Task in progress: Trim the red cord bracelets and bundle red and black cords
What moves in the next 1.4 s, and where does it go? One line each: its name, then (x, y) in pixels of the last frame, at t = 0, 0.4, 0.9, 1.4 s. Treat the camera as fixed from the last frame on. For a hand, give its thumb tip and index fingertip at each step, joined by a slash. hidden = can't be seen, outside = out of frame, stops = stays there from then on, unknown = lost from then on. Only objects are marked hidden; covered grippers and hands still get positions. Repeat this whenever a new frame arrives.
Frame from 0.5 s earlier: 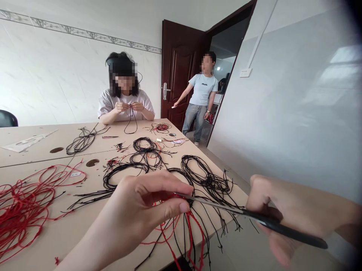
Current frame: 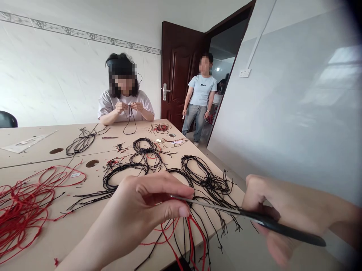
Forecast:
left hand: (191, 207)/(198, 198) (194, 208)/(200, 198) (197, 208)/(201, 196) (198, 211)/(203, 201)
right hand: outside/(285, 227) outside/(280, 221) outside/(278, 227) outside/(284, 222)

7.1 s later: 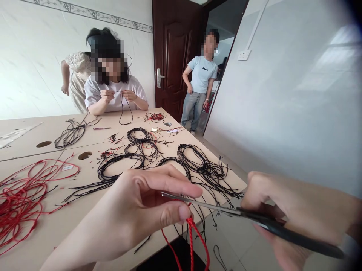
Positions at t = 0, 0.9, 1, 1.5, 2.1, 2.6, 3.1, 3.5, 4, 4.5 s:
black-handled scissors: (242, 214) (230, 193) (230, 193) (237, 201) (236, 212) (239, 211) (246, 194) (219, 148) (205, 147) (196, 128)
red braided cord bracelet: (190, 237) (195, 188) (195, 187) (189, 188) (189, 193) (190, 195) (189, 195) (182, 188) (177, 188) (172, 188)
left hand: (195, 212)/(209, 203) (195, 174)/(193, 182) (195, 174)/(193, 182) (184, 168)/(180, 180) (186, 176)/(183, 188) (187, 177)/(178, 194) (188, 180)/(183, 194) (184, 183)/(186, 193) (178, 182)/(182, 191) (175, 181)/(180, 193)
right hand: outside/(285, 226) (232, 230)/(266, 216) (233, 229)/(265, 217) (239, 245)/(260, 233) (251, 263)/(264, 265) (250, 258)/outside (244, 235)/(261, 232) (198, 192)/(200, 185) (192, 182)/(202, 180) (192, 136)/(196, 139)

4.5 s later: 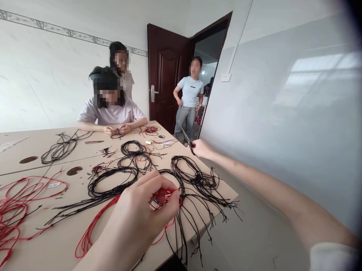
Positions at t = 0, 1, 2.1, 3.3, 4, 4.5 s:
black-handled scissors: (188, 141) (173, 148) (176, 150) hidden hidden hidden
red braided cord bracelet: (167, 198) (160, 188) (155, 176) (129, 153) (130, 159) (131, 164)
left hand: (169, 191)/(174, 202) (160, 175)/(160, 186) (151, 162)/(151, 171) (116, 156)/(118, 163) (119, 159)/(125, 165) (117, 160)/(122, 168)
right hand: (185, 149)/(189, 151) (173, 149)/(174, 145) (175, 151)/(176, 149) (131, 150)/(130, 161) (136, 152)/(137, 158) (136, 152)/(136, 160)

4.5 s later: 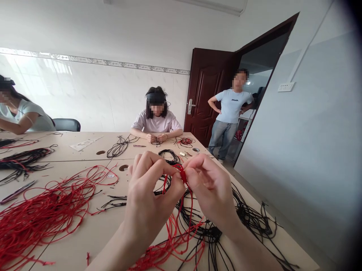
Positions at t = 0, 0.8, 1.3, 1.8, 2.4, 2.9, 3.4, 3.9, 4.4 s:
red braided cord bracelet: (181, 177) (176, 163) (171, 161) (160, 159) (181, 162) (199, 154) (160, 169) hidden hidden
left hand: (168, 170)/(173, 180) (167, 159)/(168, 170) (155, 150)/(151, 168) (128, 140)/(129, 139) (166, 163)/(169, 162) unknown
right hand: (186, 166)/(186, 174) (186, 164)/(186, 172) (185, 157)/(189, 161) (185, 165)/(188, 167) (190, 160)/(190, 165) (254, 163)/(247, 167) (181, 190)/(184, 196) outside outside

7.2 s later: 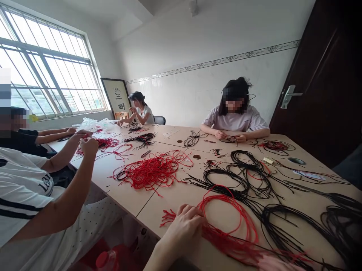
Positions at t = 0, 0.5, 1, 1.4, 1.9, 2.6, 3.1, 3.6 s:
coiled bundle of red cords: (227, 230) (229, 233) (227, 228) (225, 223) (224, 223) (225, 222) (227, 222) (225, 226)
left hand: (201, 225)/(210, 227) (253, 213)/(258, 216) (233, 198)/(235, 195) (224, 188)/(225, 185) (219, 185)/(216, 182) (219, 184)/(217, 182) (226, 194)/(222, 192) (225, 197)/(223, 194)

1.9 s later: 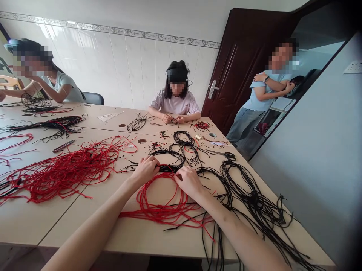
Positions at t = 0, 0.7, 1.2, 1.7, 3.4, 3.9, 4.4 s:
coiled bundle of red cords: (163, 201) (164, 200) (165, 201) (162, 205) hidden (111, 228) (111, 228)
left hand: (161, 168)/(158, 165) (160, 167)/(159, 165) (166, 175)/(162, 174) (165, 177)/(164, 175) unknown
right hand: (176, 176)/(176, 178) (177, 175)/(177, 178) (178, 180)/(180, 178) (177, 181)/(174, 181) (98, 177)/(99, 178) (100, 174)/(103, 174) (90, 223)/(99, 212)

